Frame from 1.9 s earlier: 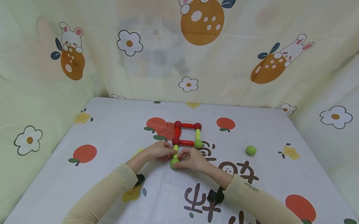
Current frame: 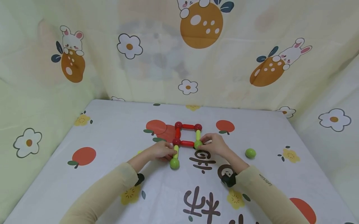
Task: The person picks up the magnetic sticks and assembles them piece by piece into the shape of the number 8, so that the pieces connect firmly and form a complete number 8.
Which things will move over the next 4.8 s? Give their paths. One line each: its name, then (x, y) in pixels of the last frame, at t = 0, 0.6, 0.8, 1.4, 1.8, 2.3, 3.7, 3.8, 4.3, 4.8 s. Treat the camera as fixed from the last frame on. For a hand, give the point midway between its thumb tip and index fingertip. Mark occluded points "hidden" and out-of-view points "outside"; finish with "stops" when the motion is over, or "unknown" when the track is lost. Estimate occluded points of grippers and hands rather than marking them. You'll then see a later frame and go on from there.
lime green magnetic stick: hidden hidden (145, 154) (145, 154) (145, 154) (146, 151) (179, 150) (182, 153) (188, 161) (188, 162)
left hand: (182, 151) (179, 146) (174, 142) (158, 146) (154, 152) (153, 150) (185, 150) (187, 153) (194, 161) (193, 161)

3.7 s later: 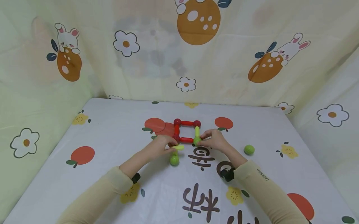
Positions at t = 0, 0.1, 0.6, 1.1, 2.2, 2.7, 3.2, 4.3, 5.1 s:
green magnetic ball: (249, 149) (249, 149) (249, 149) (249, 149) (249, 149) (249, 149) (249, 149) (248, 150) (225, 153)
lime green magnetic stick: (177, 147) (180, 151) (187, 159) stops
left hand: (183, 148) (186, 150) (193, 158) (192, 159) (191, 160) (191, 160) (190, 160) (184, 158) (184, 158)
right hand: (204, 139) (204, 140) (204, 139) (204, 139) (208, 141) (227, 138) (240, 139) (252, 147) (230, 151)

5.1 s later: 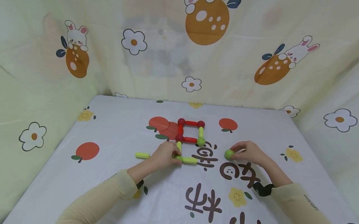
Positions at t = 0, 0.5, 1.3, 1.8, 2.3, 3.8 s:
green magnetic ball: (229, 154) (217, 158) (204, 162) stops
left hand: (188, 158) (188, 158) (188, 158) (188, 158) (188, 157) (151, 155)
right hand: (234, 152) (222, 155) (210, 159) stops

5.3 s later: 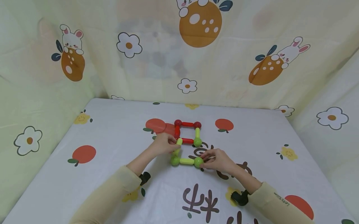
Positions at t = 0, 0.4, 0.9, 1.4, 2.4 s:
lime green magnetic stick: (178, 146) (188, 149) (194, 151) (197, 151) (198, 152)
left hand: (184, 145) (195, 147) (200, 151) (201, 152) (204, 152)

